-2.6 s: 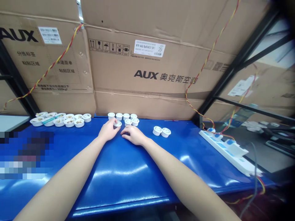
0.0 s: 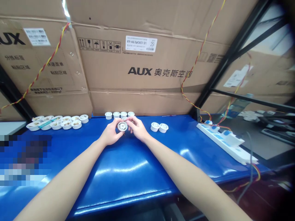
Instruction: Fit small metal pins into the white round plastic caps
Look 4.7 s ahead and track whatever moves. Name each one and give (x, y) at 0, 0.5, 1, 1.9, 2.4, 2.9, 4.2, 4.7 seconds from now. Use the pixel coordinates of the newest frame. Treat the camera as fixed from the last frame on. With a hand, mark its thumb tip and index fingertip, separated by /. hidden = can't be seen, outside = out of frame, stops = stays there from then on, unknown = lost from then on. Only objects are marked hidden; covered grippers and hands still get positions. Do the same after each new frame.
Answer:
white round plastic cap: (122, 126) (126, 125) (136, 126) (153, 127) stops
white round plastic cap: (125, 120) (125, 120) (125, 120) (117, 125) (117, 125) (117, 125) hidden (118, 124)
left hand: (124, 131)/(124, 123) (125, 131)/(126, 120) (114, 124)/(114, 118) (116, 129)/(119, 121) (116, 129)/(119, 121) (116, 130)/(119, 121) (124, 127)/(124, 128) (119, 127)/(119, 122)
right hand: (126, 122)/(125, 122) (123, 129)/(123, 120) (143, 124)/(147, 121) (127, 135)/(125, 135) (132, 134)/(128, 135) (126, 137)/(125, 135) (125, 127)/(124, 128) (126, 125)/(126, 126)

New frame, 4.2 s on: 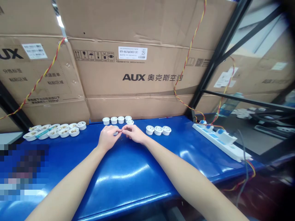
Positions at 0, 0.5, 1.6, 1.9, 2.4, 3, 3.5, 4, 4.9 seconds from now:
white round plastic cap: hidden (115, 129) (121, 130) (122, 130) (143, 128) (150, 129) stops
white round plastic cap: (130, 122) (130, 122) (130, 122) (130, 122) (130, 122) (116, 130) stops
left hand: (122, 131)/(121, 132) (117, 132)/(116, 126) (123, 133)/(121, 126) (123, 134)/(121, 125) (119, 130)/(117, 123) (116, 133)/(119, 126) (118, 133)/(119, 126) (119, 132)/(119, 127) (119, 131)/(117, 125)
right hand: (122, 131)/(122, 132) (124, 129)/(123, 131) (119, 135)/(122, 128) (117, 137)/(119, 123) (141, 128)/(145, 127) (127, 134)/(123, 128) (122, 137)/(121, 137) (124, 133)/(123, 135) (123, 130)/(123, 132)

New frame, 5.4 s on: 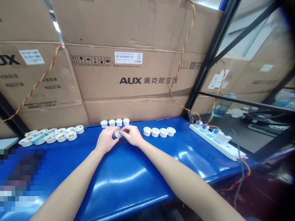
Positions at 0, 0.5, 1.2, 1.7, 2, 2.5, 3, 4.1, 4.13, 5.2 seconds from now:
white round plastic cap: (118, 133) (119, 132) (136, 129) (142, 130) stops
white round plastic cap: (126, 122) (126, 122) (126, 122) (125, 122) (125, 124) (111, 133) stops
left hand: (118, 136)/(120, 130) (120, 136)/(121, 130) (115, 133)/(116, 132) (110, 135)/(112, 131) (111, 134)/(113, 128) (112, 135)/(117, 132) (113, 136)/(116, 131) (113, 136)/(116, 131) (113, 136)/(116, 130) (120, 136)/(120, 136)
right hand: (121, 132)/(121, 133) (124, 125)/(124, 129) (133, 130)/(135, 128) (125, 129)/(124, 119) (126, 132)/(126, 124) (122, 140)/(121, 141) (120, 143)/(119, 143) (121, 139)/(120, 140) (121, 139)/(120, 140) (120, 134)/(121, 137)

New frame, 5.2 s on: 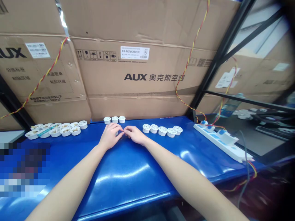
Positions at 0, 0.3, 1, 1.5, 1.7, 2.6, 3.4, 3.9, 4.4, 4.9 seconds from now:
white round plastic cap: (115, 130) (115, 130) (122, 131) (122, 131) (122, 131) (120, 127) (121, 128) (123, 129) (134, 128) (140, 125)
left hand: (124, 133)/(123, 132) (119, 133)/(117, 127) (122, 134)/(125, 127) (123, 134)/(126, 126) (123, 135)/(126, 126) (122, 132)/(120, 121) (122, 132)/(122, 122) (123, 134)/(122, 122) (125, 134)/(124, 126) (122, 133)/(122, 130)
right hand: (124, 131)/(124, 134) (125, 130)/(125, 133) (125, 129)/(124, 130) (125, 130)/(124, 131) (124, 130)/(123, 131) (123, 132)/(119, 125) (123, 132)/(120, 125) (121, 134)/(120, 122) (130, 130)/(132, 126) (139, 126)/(139, 117)

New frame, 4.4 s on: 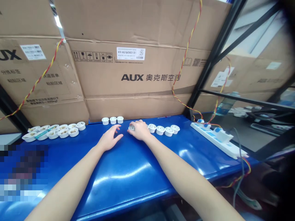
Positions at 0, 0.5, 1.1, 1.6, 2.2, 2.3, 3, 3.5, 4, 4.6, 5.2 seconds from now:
white round plastic cap: (132, 128) (137, 125) stops
white round plastic cap: (120, 120) (120, 120) (118, 120) (112, 130) (114, 130) (113, 130) hidden hidden hidden hidden (113, 129)
left hand: (122, 134)/(122, 126) (120, 133)/(120, 131) (116, 133)/(117, 130) (114, 133)/(116, 127) (114, 133)/(116, 127) (115, 133)/(116, 126) (118, 133)/(119, 133) (121, 132)/(120, 133) (121, 130)/(120, 132) (121, 131)/(121, 133) (116, 131)/(113, 126)
right hand: (128, 130)/(130, 126) (136, 126)/(136, 117) (125, 127)/(120, 120) (123, 139)/(118, 139) (121, 138)/(121, 139) (122, 137)/(121, 138) (120, 132)/(119, 135) stops

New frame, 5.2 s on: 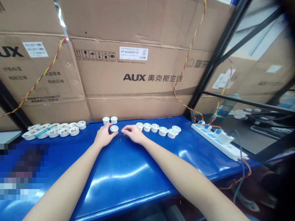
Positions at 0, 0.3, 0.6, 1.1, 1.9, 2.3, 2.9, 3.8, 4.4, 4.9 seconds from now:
white round plastic cap: (114, 129) (115, 128) (119, 130) (120, 130) (120, 132) (122, 130) (124, 131) (131, 126) stops
left hand: (116, 131)/(113, 126) (116, 131)/(115, 125) (121, 133)/(121, 127) (121, 134)/(121, 127) (122, 135)/(122, 128) (121, 135)/(121, 128) (123, 137)/(123, 129) (114, 130)/(111, 123) (113, 126)/(114, 119) (112, 128)/(114, 121)
right hand: (122, 131)/(122, 134) (122, 128)/(121, 130) (121, 130)/(120, 130) (122, 129)/(121, 130) (123, 130)/(124, 132) (119, 135)/(121, 128) (121, 134)/(123, 130) (127, 129)/(129, 123) (121, 139)/(119, 138) (121, 141)/(118, 140)

